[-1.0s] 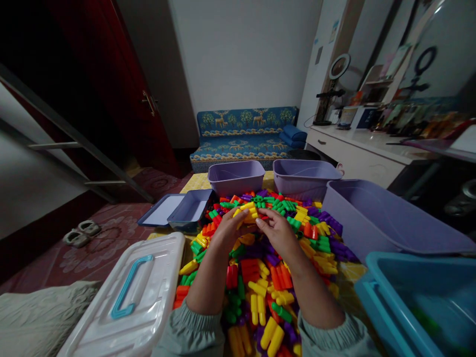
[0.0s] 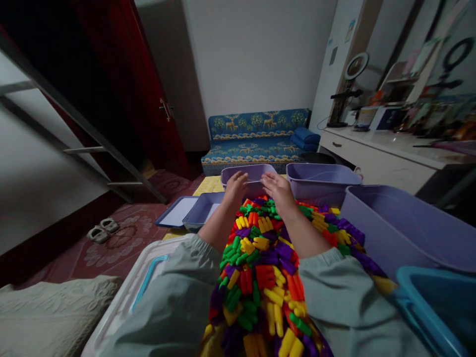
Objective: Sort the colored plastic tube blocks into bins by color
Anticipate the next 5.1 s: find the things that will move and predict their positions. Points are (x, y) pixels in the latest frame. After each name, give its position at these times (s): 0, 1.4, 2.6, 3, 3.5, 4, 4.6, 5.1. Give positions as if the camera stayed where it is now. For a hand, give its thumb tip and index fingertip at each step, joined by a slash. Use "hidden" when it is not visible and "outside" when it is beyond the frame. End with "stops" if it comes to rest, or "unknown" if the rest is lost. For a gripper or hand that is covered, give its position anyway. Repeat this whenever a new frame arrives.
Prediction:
bunch of purple tube blocks: hidden (288, 232) (290, 222) (283, 229) (269, 229) (275, 230) hidden hidden
right hand: (262, 179)/(263, 175) (292, 228)/(291, 226) (290, 227)/(289, 216) (282, 234)/(280, 223) (272, 232)/(269, 222) (267, 233)/(267, 225) unknown

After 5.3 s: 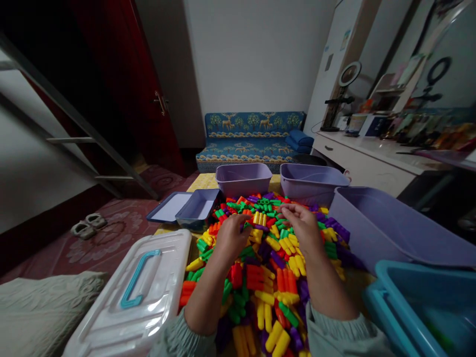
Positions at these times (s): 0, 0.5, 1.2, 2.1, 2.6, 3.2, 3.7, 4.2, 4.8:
green tube block: hidden hidden hidden hidden hidden hidden (252, 236) (248, 231) (242, 223)
left hand: (249, 227)/(251, 218) (245, 229)/(244, 222) (239, 229)/(239, 220) (246, 229)/(243, 239) (250, 230)/(255, 228) (250, 240)/(260, 229) (249, 240)/(254, 234) (252, 229)/(247, 233) (249, 224)/(244, 224)
right hand: (283, 208)/(282, 208) (280, 224)/(276, 210) (266, 227)/(263, 219) (266, 238)/(260, 227) (264, 232)/(259, 227) (275, 237)/(270, 227) (270, 245)/(261, 231) (269, 233)/(261, 227) (291, 223)/(296, 212)

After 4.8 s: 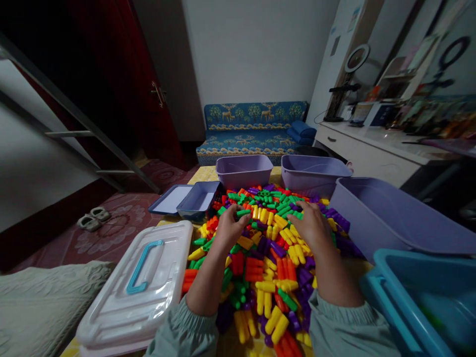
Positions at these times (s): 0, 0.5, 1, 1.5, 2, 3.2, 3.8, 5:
green tube block: (242, 213) (245, 217) (255, 222) (254, 220) (247, 212) hidden hidden hidden
green tube block: (295, 214) (294, 216) (275, 222) (276, 216) (275, 213) hidden hidden hidden
left hand: (250, 215)/(245, 215) (255, 216)/(251, 220) (256, 231)/(259, 218) (252, 224)/(252, 218) (245, 218)/(246, 215) (245, 247)/(252, 235) (239, 226)/(243, 221) (242, 224)/(249, 222)
right hand: (291, 214)/(296, 203) (293, 219)/(292, 211) (274, 222)/(272, 215) (274, 215)/(275, 212) (273, 213)/(273, 209) (274, 253)/(267, 236) (238, 262)/(233, 255) (262, 242)/(260, 236)

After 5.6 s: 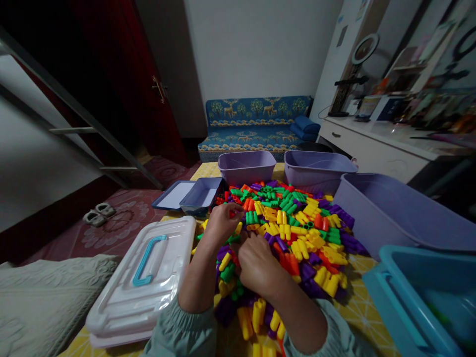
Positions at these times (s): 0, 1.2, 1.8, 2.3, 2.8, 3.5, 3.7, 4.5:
bunch of red tube blocks: (233, 213) (233, 213) (251, 208) (226, 200) (199, 201) stops
left hand: (241, 213)/(245, 211) (241, 213)/(244, 211) (247, 200)/(253, 203) (229, 199)/(227, 196) (190, 192)/(190, 188) (256, 214)/(257, 209) (254, 221)/(255, 211) (250, 230)/(256, 219)
right hand: (242, 264)/(238, 255) (245, 241)/(244, 242) (272, 205)/(266, 202) (277, 205)/(271, 202) (273, 206)/(268, 204) (274, 214)/(269, 212) (287, 209)/(285, 202) (283, 215)/(285, 202)

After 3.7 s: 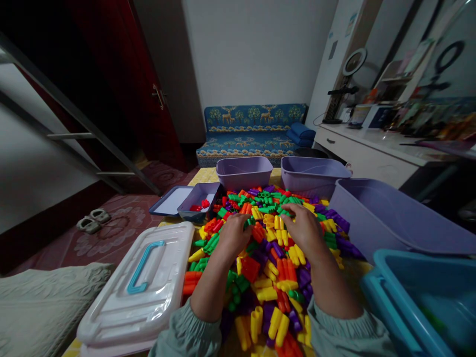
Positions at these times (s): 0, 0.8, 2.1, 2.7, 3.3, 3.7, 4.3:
bunch of green tube blocks: hidden (282, 215) (255, 219) (264, 214) (253, 215) stops
left hand: (251, 227)/(253, 217) (248, 236)/(254, 224) (252, 217)/(257, 214) (227, 251)/(227, 233) (247, 215)/(245, 198) (255, 220)/(253, 203) (252, 226)/(257, 202)
right hand: (284, 214)/(282, 207) (280, 220)/(281, 207) (253, 224)/(251, 209) (261, 219)/(261, 207) (260, 212)/(261, 204) (259, 215)/(260, 209) (251, 222)/(255, 205)

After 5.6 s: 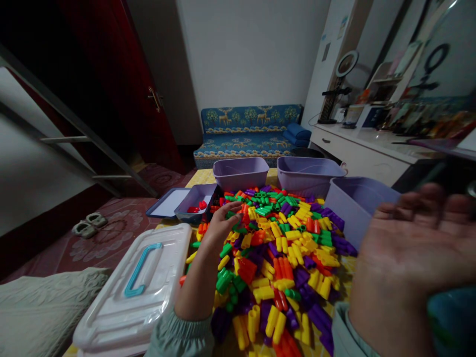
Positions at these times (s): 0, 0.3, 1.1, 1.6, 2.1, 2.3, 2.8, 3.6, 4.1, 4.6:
bunch of yellow tube blocks: hidden hidden hidden (265, 221) (260, 214) (264, 210) (265, 209) (258, 210) (251, 211) (262, 161)
left hand: (243, 216)/(242, 205) (247, 226)/(249, 215) (257, 238)/(260, 224) (256, 236)/(260, 223) (252, 218)/(252, 208) (255, 218)/(251, 204) (254, 212)/(246, 203) (258, 216)/(252, 207) (249, 208)/(251, 202) (237, 182)/(238, 167)
right hand: (441, 205)/(420, 193) (275, 225)/(269, 213) (269, 236)/(258, 217) (265, 230)/(263, 213) (260, 223)/(259, 205) (262, 220)/(264, 199) (259, 214)/(264, 204) (260, 208)/(258, 209) (248, 221)/(245, 216) (258, 162)/(258, 164)

